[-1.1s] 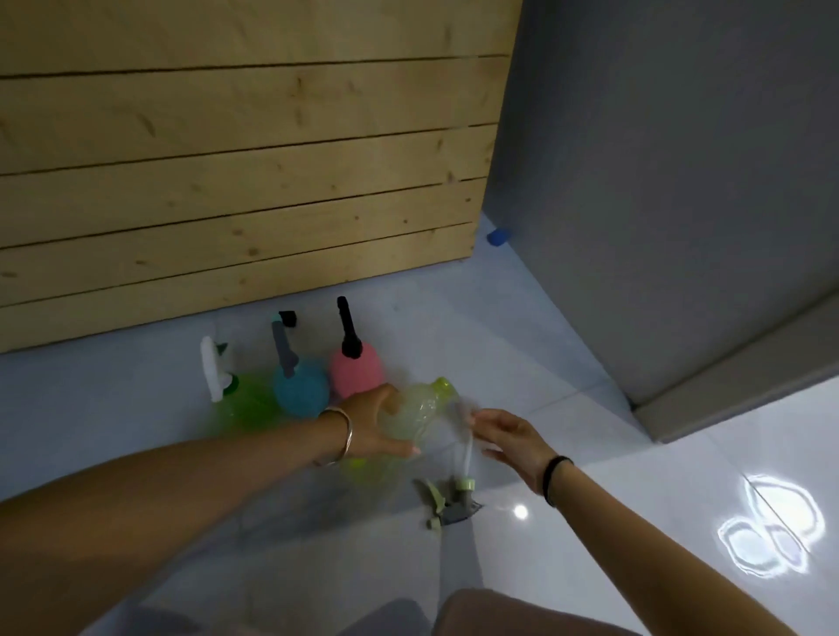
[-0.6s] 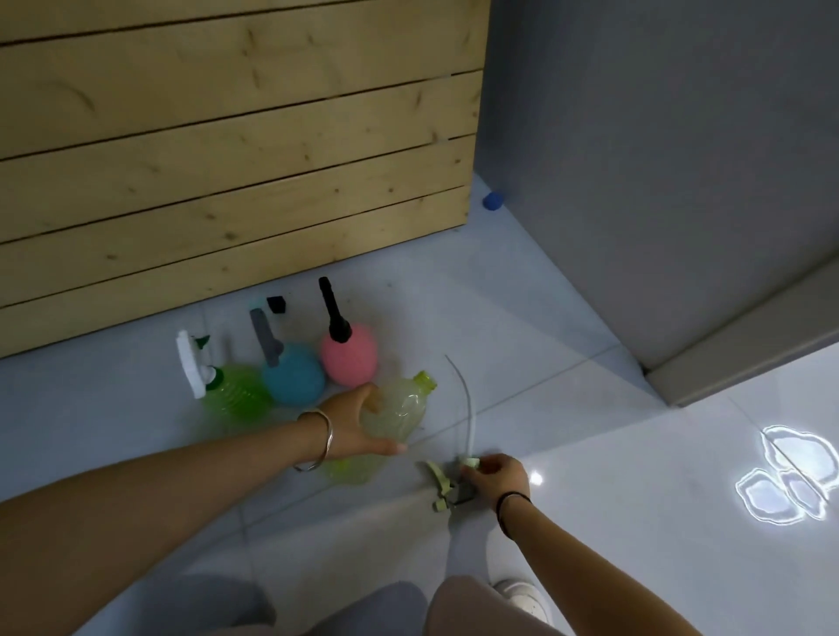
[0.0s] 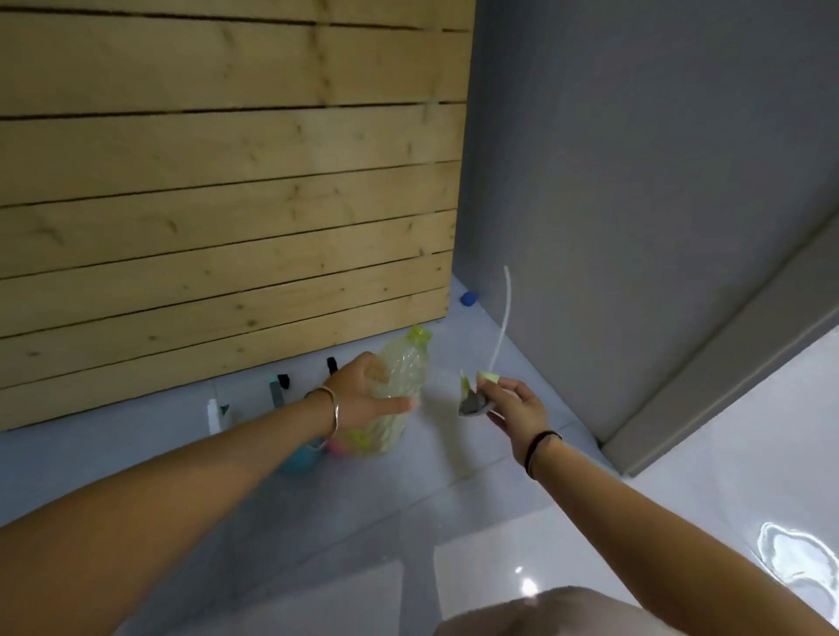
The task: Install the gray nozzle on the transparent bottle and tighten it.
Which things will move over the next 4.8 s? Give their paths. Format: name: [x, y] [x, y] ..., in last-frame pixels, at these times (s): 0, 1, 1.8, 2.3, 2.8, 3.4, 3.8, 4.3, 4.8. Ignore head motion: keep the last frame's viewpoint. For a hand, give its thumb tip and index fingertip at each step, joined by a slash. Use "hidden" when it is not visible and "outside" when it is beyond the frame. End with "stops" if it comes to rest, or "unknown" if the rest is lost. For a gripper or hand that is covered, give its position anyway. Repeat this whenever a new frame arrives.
transparent yellow-green bottle: [392, 391] [308, 389] [368, 392] [374, 385] [379, 405] [354, 372] [378, 371] [371, 338] [383, 302]
gray spray nozzle with green trigger: [476, 399] [569, 357] [509, 372] [480, 352] [469, 328] [372, 185] [406, 182] [427, 174] [488, 151]
left hand: [417, 401]/[391, 369] [342, 408]/[297, 350] [390, 442]/[373, 356] [396, 423]/[388, 334] [411, 420]/[432, 310] [403, 341]/[360, 226] [425, 350]/[343, 218] [424, 331]/[330, 236] [350, 261]/[370, 318]
right hand: [479, 380]/[489, 384] [524, 302]/[529, 330] [459, 352]/[467, 358] [441, 350]/[439, 340] [425, 337]/[435, 339] [403, 251]/[394, 238] [375, 231]/[381, 230] [388, 225]/[398, 223] [434, 197]/[427, 201]

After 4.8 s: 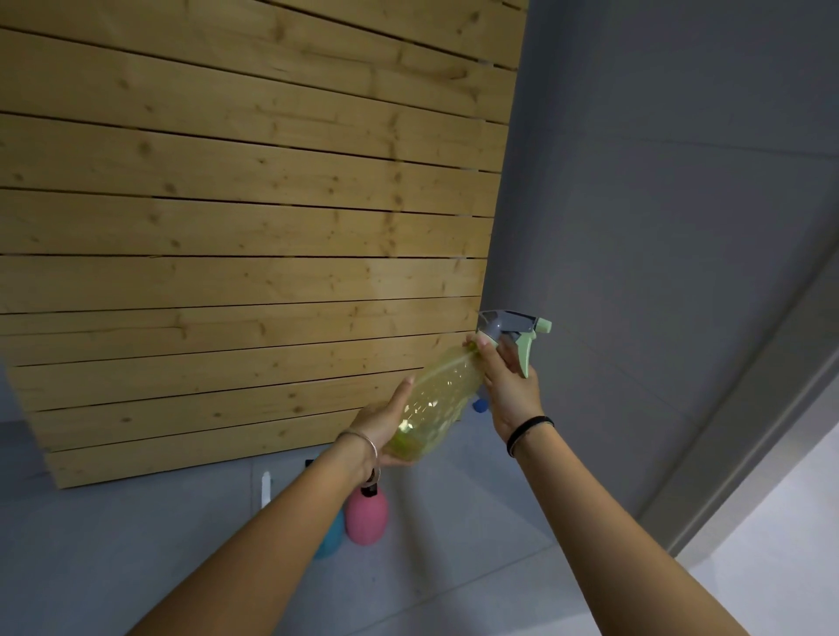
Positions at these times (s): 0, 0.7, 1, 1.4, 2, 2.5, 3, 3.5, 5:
transparent yellow-green bottle: [435, 401] [450, 393] [442, 393] [441, 401] [438, 405] [441, 408] [445, 396] [435, 419] [402, 478]
gray spray nozzle with green trigger: [511, 328] [536, 353] [528, 349] [529, 352] [523, 347] [529, 350] [532, 340] [483, 321] [414, 441]
left hand: [419, 373]/[421, 412] [434, 391]/[425, 388] [420, 382]/[429, 397] [432, 411]/[421, 397] [414, 379]/[429, 412] [407, 386]/[429, 414] [435, 403]/[429, 390] [446, 412]/[451, 418] [333, 485]/[309, 463]
right hand: [475, 339]/[469, 339] [501, 346]/[488, 347] [491, 343]/[479, 346] [490, 349]/[482, 350] [484, 347]/[475, 348] [490, 345]/[477, 347] [498, 338]/[483, 339] [459, 334]/[441, 336] [412, 449]/[410, 462]

